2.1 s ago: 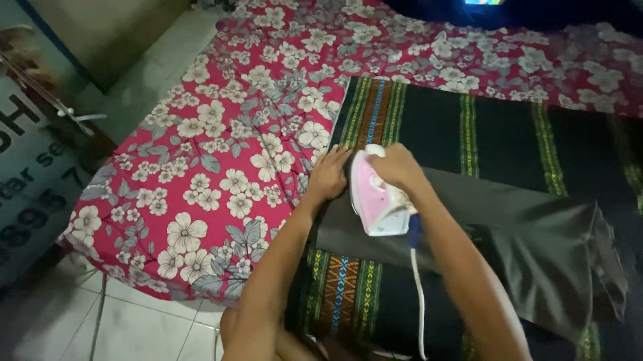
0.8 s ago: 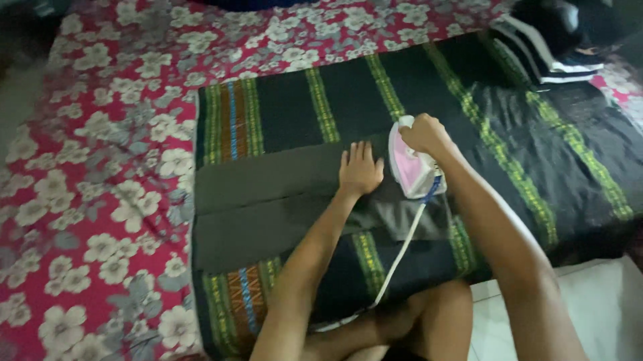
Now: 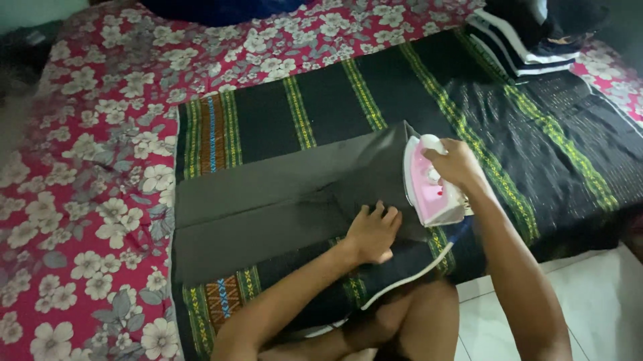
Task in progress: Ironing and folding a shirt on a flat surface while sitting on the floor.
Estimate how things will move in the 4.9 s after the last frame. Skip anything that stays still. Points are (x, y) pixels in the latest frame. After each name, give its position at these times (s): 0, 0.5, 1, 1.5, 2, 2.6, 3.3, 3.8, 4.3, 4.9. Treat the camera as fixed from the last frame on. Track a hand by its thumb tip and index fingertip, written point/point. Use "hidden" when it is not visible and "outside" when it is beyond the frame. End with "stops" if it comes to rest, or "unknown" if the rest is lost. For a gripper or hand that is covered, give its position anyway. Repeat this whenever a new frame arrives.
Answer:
pink and white iron: (433, 183) (448, 160) (434, 165) (410, 177) (412, 176) (396, 175) (396, 169) (397, 186) (322, 193) (323, 195)
left hand: (389, 246)/(397, 213) (386, 173)/(382, 173) (371, 150)/(345, 133) (345, 155)/(342, 152) (351, 168)/(336, 152) (360, 164)/(353, 150) (354, 173)/(335, 153) (262, 195)/(239, 183) (205, 212)/(187, 219) (207, 205)/(196, 209)
right hand: (423, 152)/(431, 149) (442, 133)/(453, 124) (427, 138)/(441, 125) (395, 150)/(407, 142) (399, 148)/(412, 134) (381, 143)/(393, 131) (382, 142)/(397, 124) (376, 157)/(394, 160) (300, 166)/(316, 163) (303, 170)/(320, 170)

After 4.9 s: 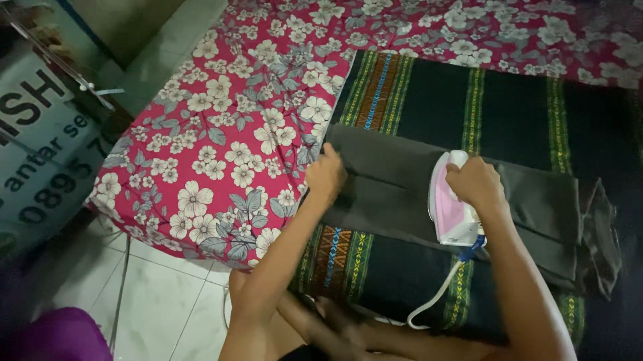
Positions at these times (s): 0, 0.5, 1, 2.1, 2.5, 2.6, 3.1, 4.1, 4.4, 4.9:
pink and white iron: (455, 201) (526, 223) outside (545, 259) (610, 268) (566, 239) (578, 241) (585, 247) (589, 279) outside
dark gray-green shirt: (457, 206) (448, 205) (504, 210) (530, 220) (530, 220) (530, 220) (530, 220) (530, 220) (529, 220) (589, 238)
left hand: (338, 155)/(327, 154) (426, 136)/(399, 120) (597, 209)/(572, 186) (486, 221)/(481, 185) (480, 196)/(475, 171) (473, 184)/(472, 163) (456, 190)/(461, 161) (464, 181)/(448, 163) (462, 187)/(442, 183) (598, 197)/(574, 169)
right hand: (450, 167)/(464, 174) (538, 188)/(542, 182) outside (545, 223)/(576, 212) (603, 220)/outside (564, 203)/(603, 193) (583, 200)/(592, 210) (592, 213)/(625, 202) (601, 244)/(612, 237) outside

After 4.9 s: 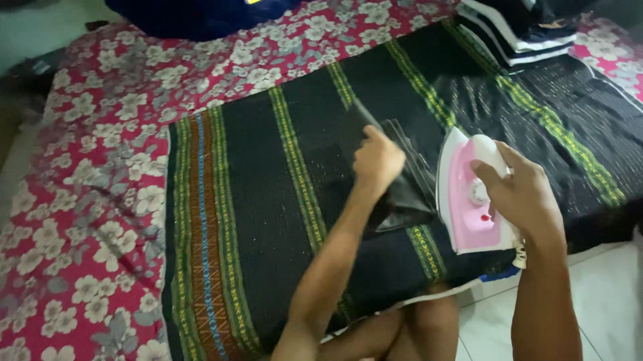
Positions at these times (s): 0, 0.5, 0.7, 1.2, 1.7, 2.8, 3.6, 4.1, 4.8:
pink and white iron: (476, 194) (480, 193) (447, 182) (451, 199) (411, 178) (422, 183) (505, 140) (486, 153) (489, 155)
left hand: (392, 145)/(368, 133) (413, 143)/(397, 138) (378, 161)/(373, 146) (368, 175)/(361, 157) (369, 181)/(360, 161) (371, 171)/(357, 148) (374, 180)/(369, 163) (374, 184)/(369, 167) (392, 182)/(369, 180)
right hand: (473, 167)/(486, 145) (474, 169)/(485, 149) (440, 170)/(449, 148) (437, 170)/(460, 149) (397, 147)/(410, 130) (406, 156)/(421, 128) (504, 129)/(524, 134) (475, 163)/(505, 159) (409, 191)/(431, 181)

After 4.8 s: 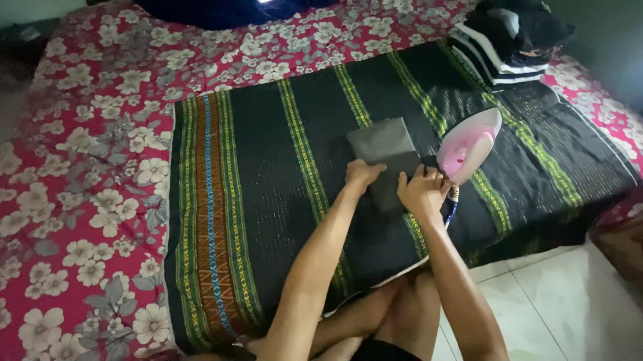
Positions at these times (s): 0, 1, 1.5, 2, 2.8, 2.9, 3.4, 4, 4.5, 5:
dark gray-green shirt: (388, 160) (375, 206) (406, 163) (562, 47) (534, 7) (530, 12) (508, 13) (508, 13) (508, 13) (497, 16)
stack of folded clothes: (504, 48) (504, 48) (504, 48) (504, 48) (504, 48) (504, 48) (504, 48) (489, 33) (491, 30) (484, 35)
left hand: (386, 166)/(364, 165) (315, 190)/(307, 192) (350, 127)/(331, 104) (487, 3)/outside outside outside outside outside outside outside/(459, 4)
right hand: (402, 172)/(422, 164) (481, 215)/(437, 188) (496, 173)/(477, 154) (626, 50)/(638, 42) (557, 5)/outside (547, 7)/(556, 0) (542, 37)/(522, 67) (534, 48)/(498, 74) (556, 40)/(508, 52) (515, 41)/(494, 51)

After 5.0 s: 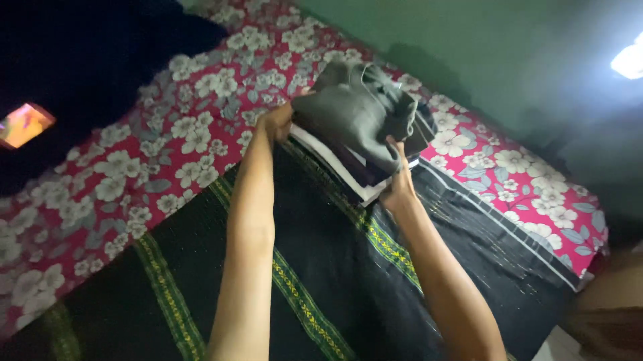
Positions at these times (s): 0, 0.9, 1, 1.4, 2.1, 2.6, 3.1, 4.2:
dark gray-green shirt: (360, 108) (211, 354) outside outside outside outside outside outside
stack of folded clothes: (350, 160) outside outside outside outside outside outside outside
left hand: (301, 91)/(310, 91) outside/(122, 314) outside outside outside outside outside outside
right hand: (394, 139)/(374, 145) outside/(323, 312) outside/(268, 358) outside outside outside outside outside

